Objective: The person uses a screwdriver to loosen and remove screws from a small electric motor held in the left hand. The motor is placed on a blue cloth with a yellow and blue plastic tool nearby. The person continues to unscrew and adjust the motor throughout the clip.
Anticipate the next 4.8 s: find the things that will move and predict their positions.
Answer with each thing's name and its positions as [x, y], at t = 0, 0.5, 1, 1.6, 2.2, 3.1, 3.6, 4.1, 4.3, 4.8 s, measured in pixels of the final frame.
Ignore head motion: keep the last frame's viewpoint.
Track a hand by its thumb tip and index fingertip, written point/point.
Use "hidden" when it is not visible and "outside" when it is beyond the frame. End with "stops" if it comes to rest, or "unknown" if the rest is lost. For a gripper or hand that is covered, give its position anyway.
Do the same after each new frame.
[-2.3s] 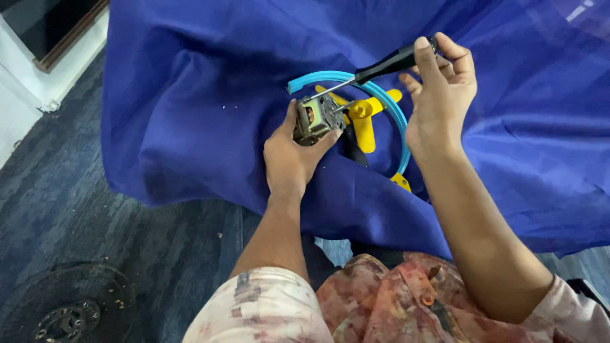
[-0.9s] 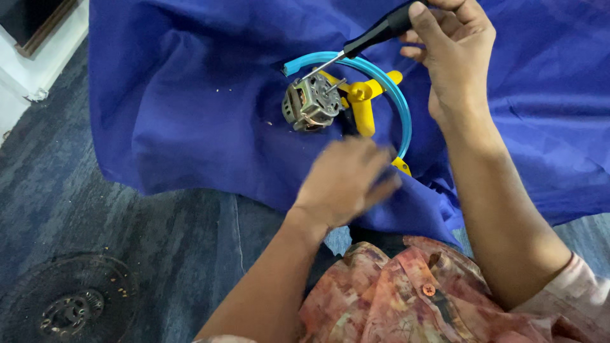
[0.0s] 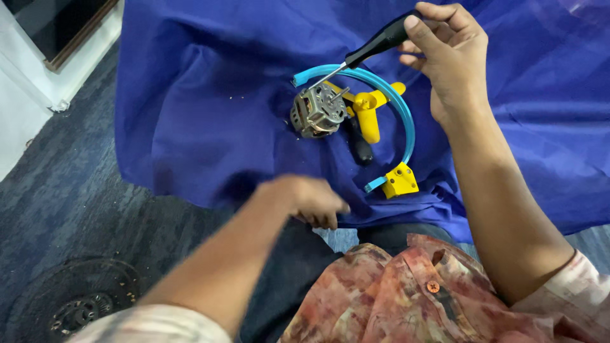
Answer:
black-handled screwdriver: [362, 54] [362, 54] [360, 50] [370, 60] [375, 55] [389, 60] [381, 61] [386, 64] [386, 68] [381, 64]
left hand: [349, 212]/[335, 232] [231, 158]/[226, 174] [291, 109]/[274, 84] [343, 133]/[302, 98] [340, 102]/[311, 128] [326, 115]/[305, 105] [318, 117]/[301, 100] [321, 123]/[304, 105] stops
right hand: [410, 20]/[418, 11] [412, 20]/[420, 13] [411, 16]/[422, 10] [419, 30]/[424, 16] [433, 12]/[439, 3] [454, 30]/[456, 12] [447, 29]/[444, 21] [448, 33]/[448, 26] [449, 19]/[448, 23] [447, 34]/[443, 27]

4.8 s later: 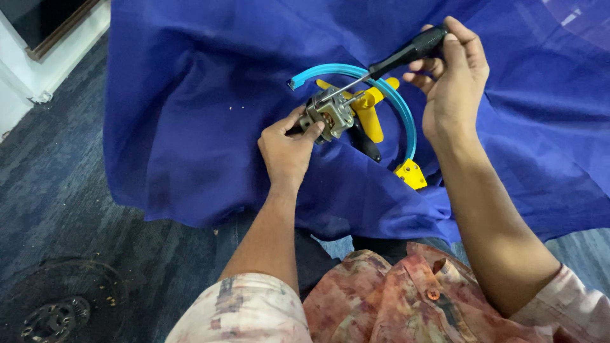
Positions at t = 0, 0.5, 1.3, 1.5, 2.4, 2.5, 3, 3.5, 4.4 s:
right hand: [452, 40]/[447, 33] [443, 23]/[444, 24] [450, 18]/[455, 16] [468, 29]/[455, 30] [441, 38]/[448, 20] [436, 23]/[450, 18] [459, 24]/[453, 36] [454, 41]/[451, 32] [444, 26]/[447, 19]

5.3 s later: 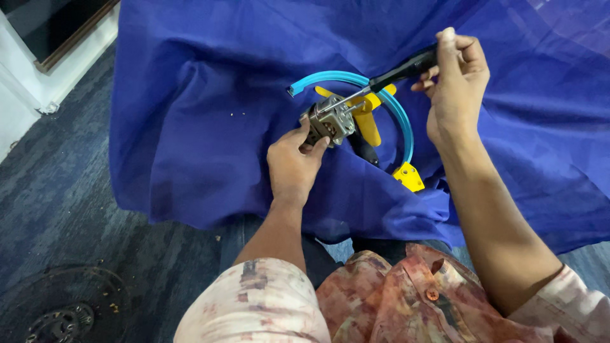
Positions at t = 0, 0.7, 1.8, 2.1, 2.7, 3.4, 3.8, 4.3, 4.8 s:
black-handled screwdriver: [385, 80] [387, 83] [381, 76] [384, 82] [404, 78] [386, 91] stops
right hand: [447, 32]/[438, 40] [433, 38]/[443, 41] [425, 47]/[442, 39] [434, 26]/[445, 33] [461, 22]/[473, 28] [426, 41]/[439, 43] stops

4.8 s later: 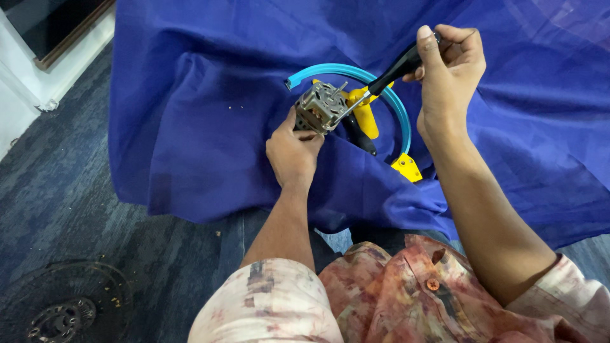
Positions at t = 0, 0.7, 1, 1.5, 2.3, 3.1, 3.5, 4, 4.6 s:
black-handled screwdriver: [382, 82] [382, 81] [380, 82] [382, 81] [380, 80] [375, 82] [371, 83] stops
right hand: [424, 30]/[436, 33] [426, 30]/[438, 32] [421, 31]/[434, 31] [424, 31]/[436, 33] [419, 30]/[434, 31] [415, 36]/[427, 29] [402, 39]/[420, 33] [401, 35]/[418, 38] [408, 31]/[412, 35]

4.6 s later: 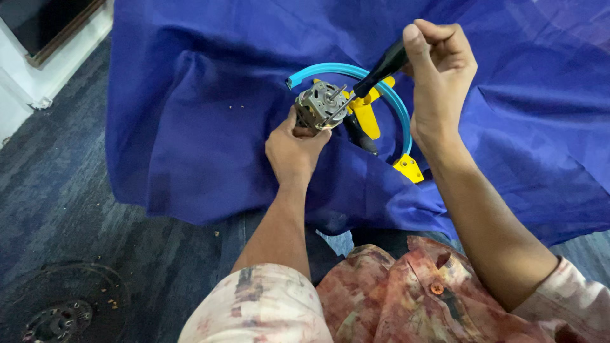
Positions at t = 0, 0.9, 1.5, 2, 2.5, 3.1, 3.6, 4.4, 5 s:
left hand: [327, 133]/[298, 103] [321, 143]/[298, 105] stops
right hand: [411, 29]/[414, 33] [429, 35]/[430, 25] [425, 27]/[430, 31] [428, 23]/[426, 31] [425, 25]/[429, 29] [426, 29]/[432, 22] [430, 30]/[432, 23] [424, 32]/[428, 34] [425, 29]/[427, 21]

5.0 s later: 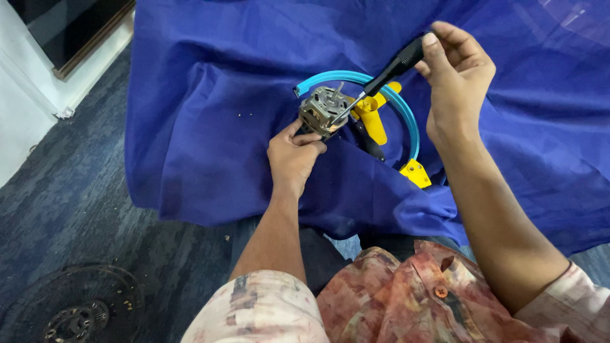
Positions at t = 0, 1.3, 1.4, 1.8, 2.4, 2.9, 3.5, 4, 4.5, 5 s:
left hand: [324, 148]/[302, 118] [323, 149]/[303, 119] [324, 149]/[302, 118] [323, 150]/[301, 118] [322, 144]/[299, 114] [323, 139]/[307, 116] [320, 137]/[285, 111] [318, 137]/[290, 110] [319, 135]/[292, 111] [319, 136]/[301, 112]
right hand: [431, 36]/[432, 28] [432, 35]/[430, 41] [425, 37]/[429, 38] [432, 43]/[431, 36] [437, 42]/[435, 37] [432, 45]/[436, 43] [426, 35]/[430, 41] [422, 33]/[424, 35] stops

